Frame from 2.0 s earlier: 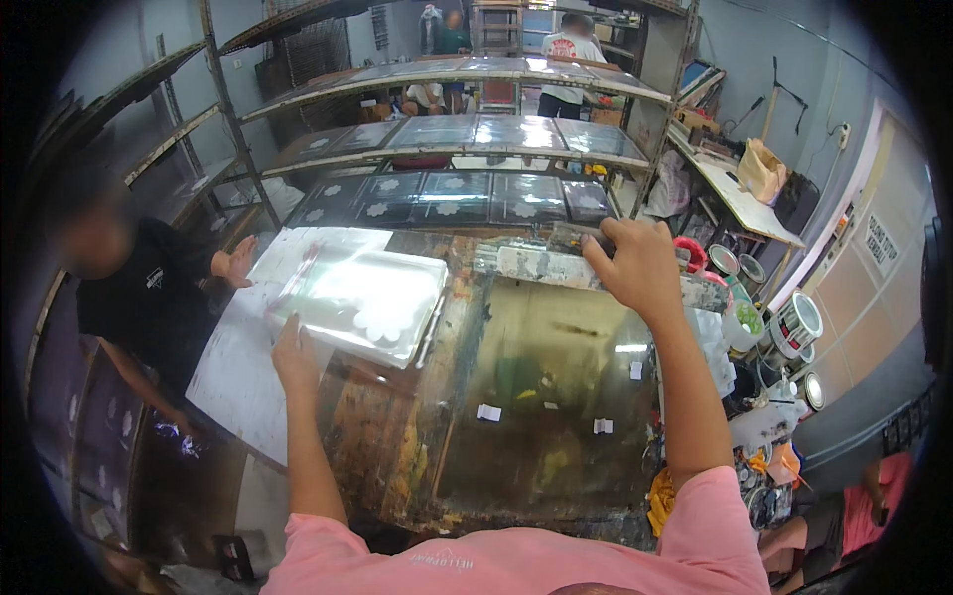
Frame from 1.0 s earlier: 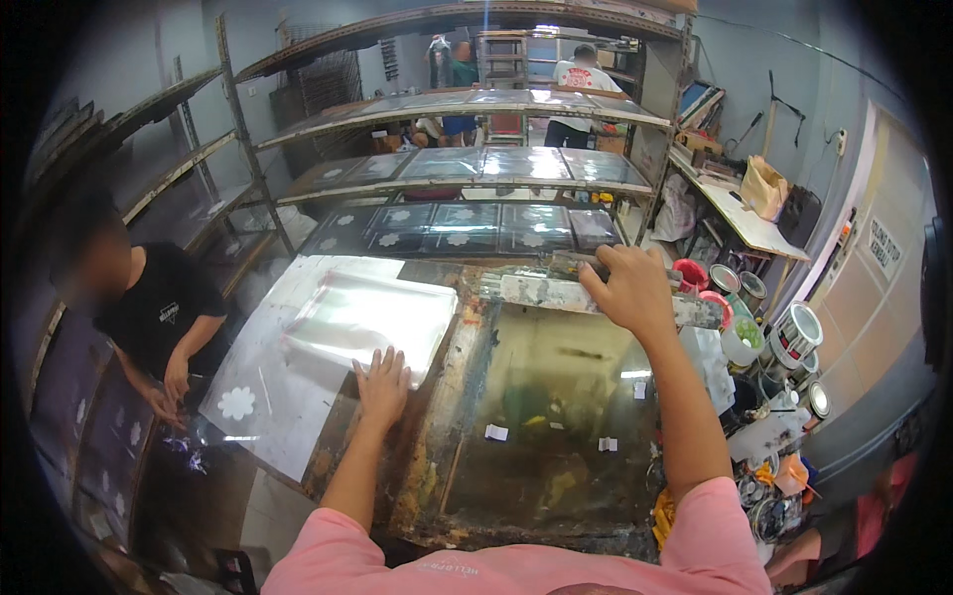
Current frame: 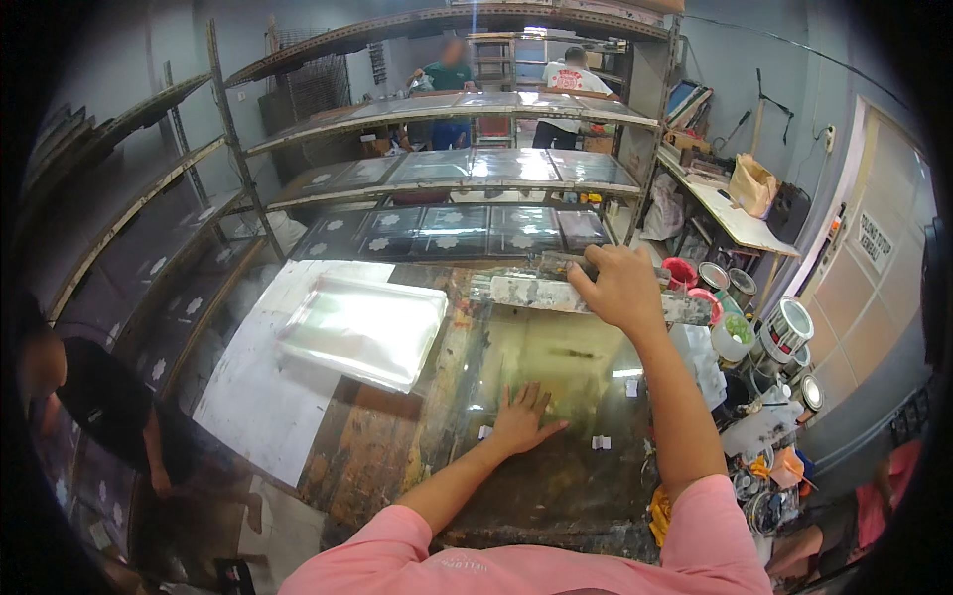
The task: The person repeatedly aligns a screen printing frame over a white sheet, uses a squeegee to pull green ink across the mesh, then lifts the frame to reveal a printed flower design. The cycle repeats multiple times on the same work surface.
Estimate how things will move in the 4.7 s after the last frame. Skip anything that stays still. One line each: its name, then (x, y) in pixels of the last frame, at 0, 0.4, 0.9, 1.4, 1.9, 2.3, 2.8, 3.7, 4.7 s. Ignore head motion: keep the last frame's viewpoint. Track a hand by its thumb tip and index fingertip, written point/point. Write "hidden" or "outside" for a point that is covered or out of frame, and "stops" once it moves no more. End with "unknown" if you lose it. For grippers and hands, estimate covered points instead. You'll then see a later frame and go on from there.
screen printing frame: (587, 296) (574, 288) (579, 285) (587, 283) (579, 287) (573, 288) (556, 347) (558, 371) (564, 351)
wooden squeegee: (573, 266) (574, 258) (571, 249) (574, 251) (578, 254) (581, 255) (561, 357) (553, 333) (558, 394)
clear plastic sheet: (543, 372) (544, 373) (538, 378) (553, 380) (548, 380) (545, 380) (548, 411) hidden hidden
left hand: (564, 426)/(546, 391) (563, 446)/(544, 393) (596, 464)/(575, 404) (608, 473)/(592, 417) (610, 471)/(596, 414) (610, 468)/(602, 421) (523, 399)/(485, 357) (509, 459)/(470, 404) (513, 414)/(473, 379)
right hand: (574, 269)/(593, 270) (576, 260)/(596, 260) (574, 250)/(597, 260) (574, 246)/(596, 254) (575, 252)/(596, 258) (575, 257)/(598, 264) (561, 369)/(580, 342) (551, 343)/(563, 334) (559, 402)/(575, 386)

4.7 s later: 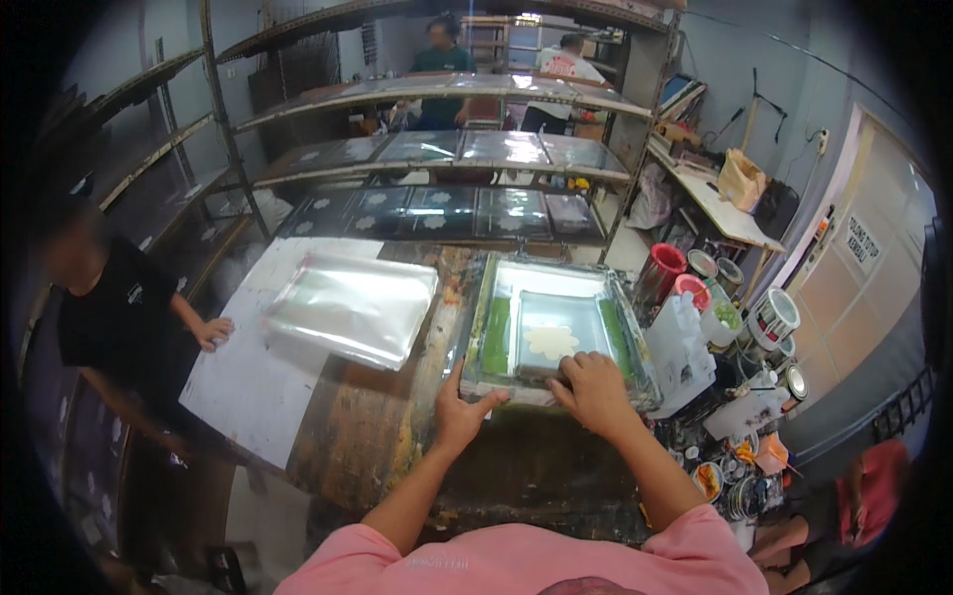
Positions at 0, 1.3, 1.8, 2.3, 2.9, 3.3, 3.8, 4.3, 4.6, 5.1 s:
screen printing frame: (557, 330) (575, 276) (577, 274) (576, 277) (580, 277) (577, 277) (579, 269) stops
wooden squeegee: (551, 373) (573, 244) (574, 249) (571, 248) (569, 246) (571, 245) (571, 235) hidden hidden hidden
clear plastic sheet: hidden (376, 316) (348, 320) (348, 320) (348, 320) (348, 320) hidden hidden hidden hidden
clear plastic sheet: hidden hidden hidden (356, 306) (354, 307) (367, 308) (545, 357) (544, 353) (544, 359) (544, 361)
left hand: (505, 393)/(464, 357) (342, 329)/(321, 314) (302, 357)/(258, 352) (383, 359)/(367, 335) (380, 347)/(373, 333) (404, 322)/(403, 316) (577, 432)/(560, 383) (547, 445)/(539, 392) (562, 456)/(553, 400) (586, 465)/(577, 407)
right hand: (552, 381)/(568, 366) (568, 245)/(591, 251) (570, 251)/(595, 257) (566, 250)/(589, 255) (565, 247)/(588, 251) (568, 245)/(590, 250) (560, 237)/(585, 234) (569, 217)/(593, 229) stops

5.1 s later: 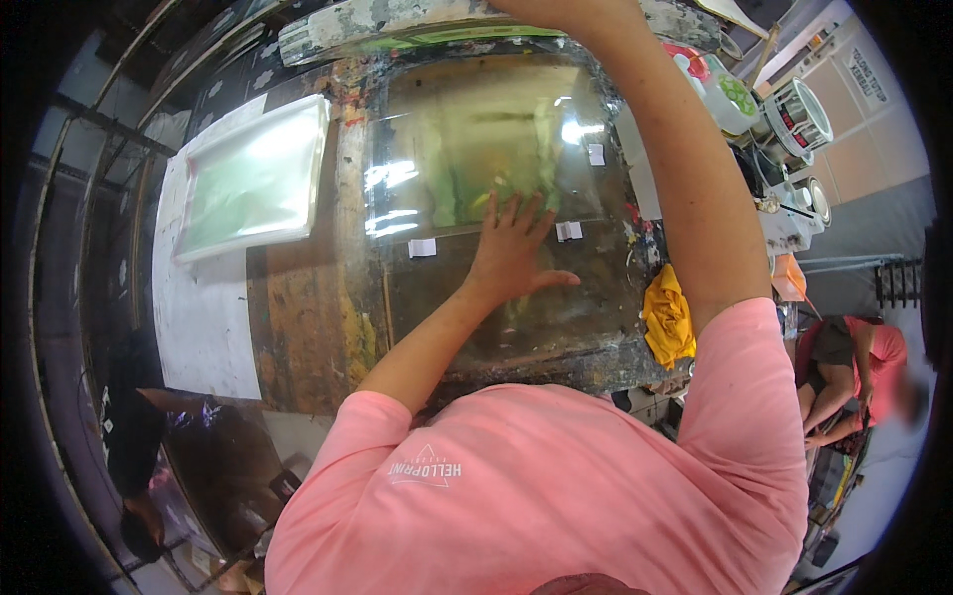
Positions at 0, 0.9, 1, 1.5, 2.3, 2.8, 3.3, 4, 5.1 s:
screen printing frame: (491, 15) (483, 129) (487, 136) (487, 143) (488, 139) (486, 118) (498, 58) (496, 36) (500, 37)
wooden squeegee: hidden (496, 175) (492, 202) (479, 149) (494, 154) (494, 165) (471, 18) (471, 1) outside
clear plastic sheet: (485, 161) hidden hidden hidden hidden hidden (472, 166) (337, 158) (164, 317)
left hand: (573, 283)/(548, 207) (446, 238)/(401, 197) (451, 256)/(401, 218) (454, 278)/(402, 230) (456, 262)/(389, 217) (428, 209)/(374, 178) (448, 245)/(387, 213) (279, 196)/(255, 183) (284, 224)/(253, 201)
right hand: outside (499, 188)/(518, 173) (503, 213)/(519, 198) (485, 163)/(495, 146) (492, 170)/(508, 153) (496, 181)/(516, 156) (463, 17)/(506, 13) (463, 2)/outside (471, 4)/(515, 4)

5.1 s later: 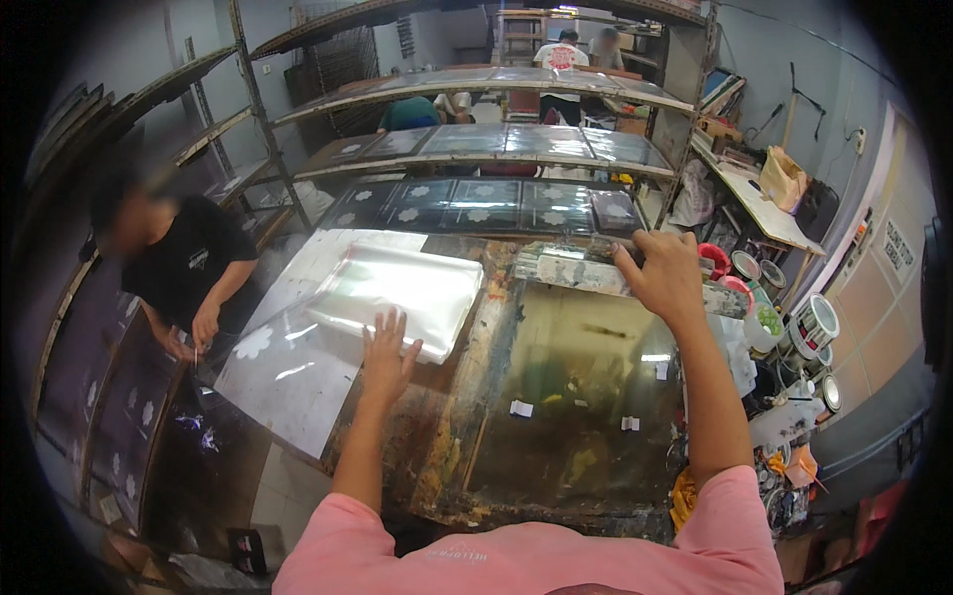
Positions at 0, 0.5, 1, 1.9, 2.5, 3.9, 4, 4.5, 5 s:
screen printing frame: (625, 277) (632, 281) (629, 282) (622, 272) (616, 269) (625, 257) (620, 254) (606, 284) (593, 347)
wooden squeegee: (622, 248) (618, 248) (615, 251) (622, 243) (620, 232) hidden hidden (614, 249) (577, 412)
clear plastic sheet: (402, 297) (402, 297) (400, 299) (399, 300) (443, 311) (578, 358) stops
left hand: (416, 345)/(398, 314) (424, 353)/(414, 329) (416, 336)/(413, 330) (411, 323)/(407, 322) (473, 337)/(471, 331) (644, 453)/(630, 399) (649, 453)/(636, 400) (560, 327)/(534, 309) (533, 433)/(499, 383)
right hand: (616, 251)/(638, 255) (614, 247)/(637, 254) (608, 249)/(629, 253) (618, 245)/(640, 249) (617, 241)/(641, 241) (612, 217)/(634, 229) (619, 219)/(642, 231) (613, 258)/(639, 236) (577, 423)/(591, 413)

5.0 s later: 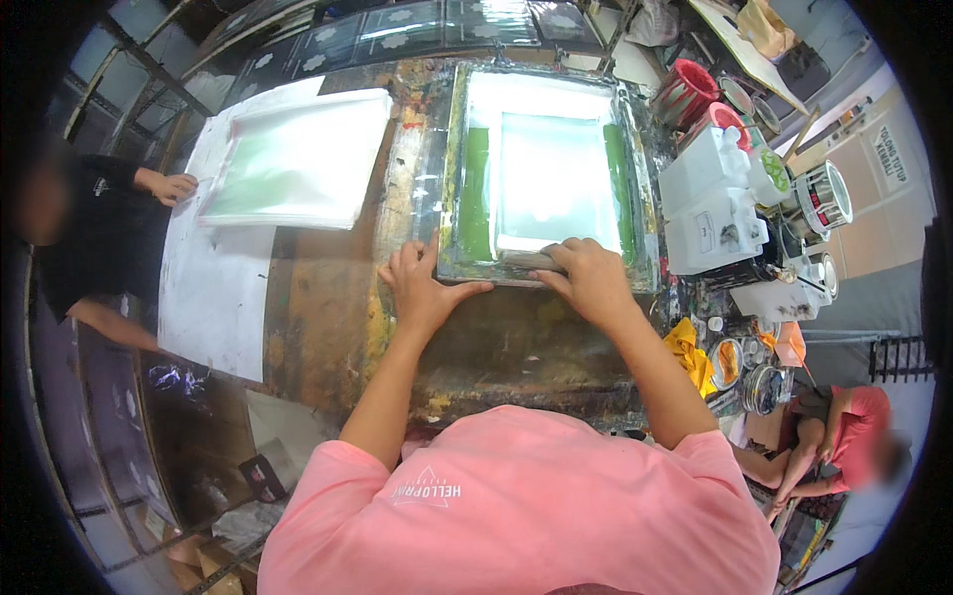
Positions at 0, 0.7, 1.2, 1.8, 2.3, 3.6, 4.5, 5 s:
screen printing frame: (548, 176) (549, 174) (546, 172) (591, 109) (590, 54) (557, 70) (590, 71) (586, 65)
wooden squeegee: (536, 260) (533, 98) (535, 229) (564, 58) (559, 1) (563, 27) hidden hidden
clear plastic sheet: (539, 193) (539, 193) (539, 193) (539, 193) (543, 189) (170, 272) hidden hidden
clear plastic sheet: hidden hidden hidden hidden hidden (295, 166) (516, 177) (537, 192)
left hand: (486, 289)/(434, 232) (489, 294)/(434, 229) (488, 285)/(431, 225) (487, 229)/(424, 173) (493, 214)/(457, 181) (334, 203)/(322, 182) (596, 284)/(570, 211) (617, 297)/(588, 228)
right hand: (538, 276)/(554, 261) (530, 108)/(544, 102) (537, 234)/(559, 220) (561, 64)/(596, 59) outside/(602, 18) (575, 25)/(606, 19) (563, 15)/(601, 32) (570, 0)/(605, 24)

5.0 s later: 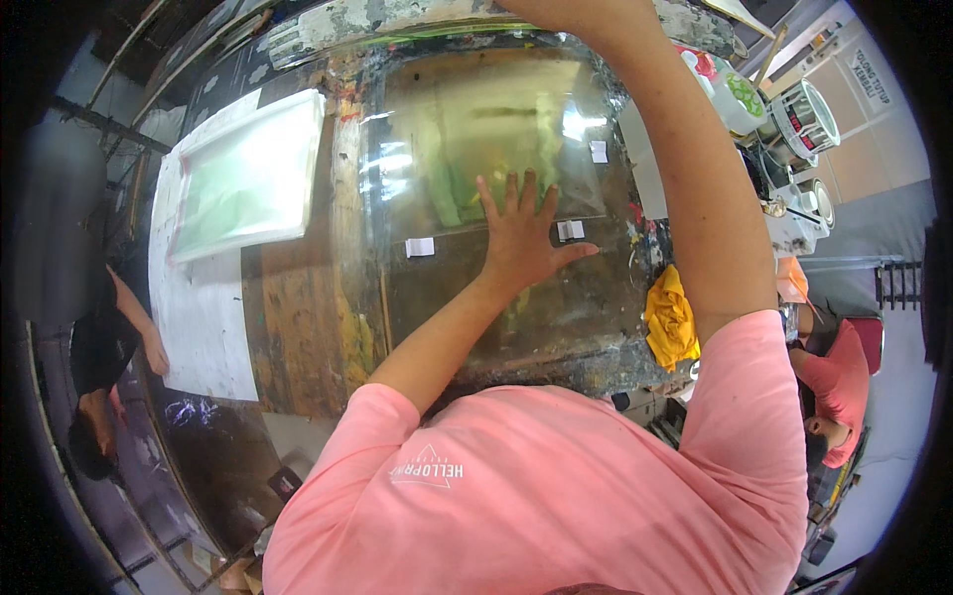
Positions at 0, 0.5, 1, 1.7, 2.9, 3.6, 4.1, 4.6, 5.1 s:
screen printing frame: (491, 12) (483, 16) (493, 89) (499, 135) (491, 143) (494, 139) (493, 136) (495, 39) (495, 10)
wooden squeegee: hidden hidden (484, 53) (467, 57) (491, 223) (474, 85) (491, 207) outside hidden
clear plastic sheet: (485, 156) (476, 158) (472, 181) hidden hidden hidden hidden (486, 157) (483, 147)
left hand: (593, 252)/(550, 183) (589, 252)/(548, 187) (394, 165)/(338, 127) (456, 270)/(387, 216) (452, 273)/(396, 228) (452, 269)/(389, 217) (443, 246)/(382, 207) (436, 221)/(370, 178) (449, 161)/(394, 135)
right hand: outside outside (474, 59)/(511, 31) (480, 64)/(474, 53) (498, 230)/(512, 213) (478, 96)/(491, 80) (504, 216)/(519, 188) outside outside

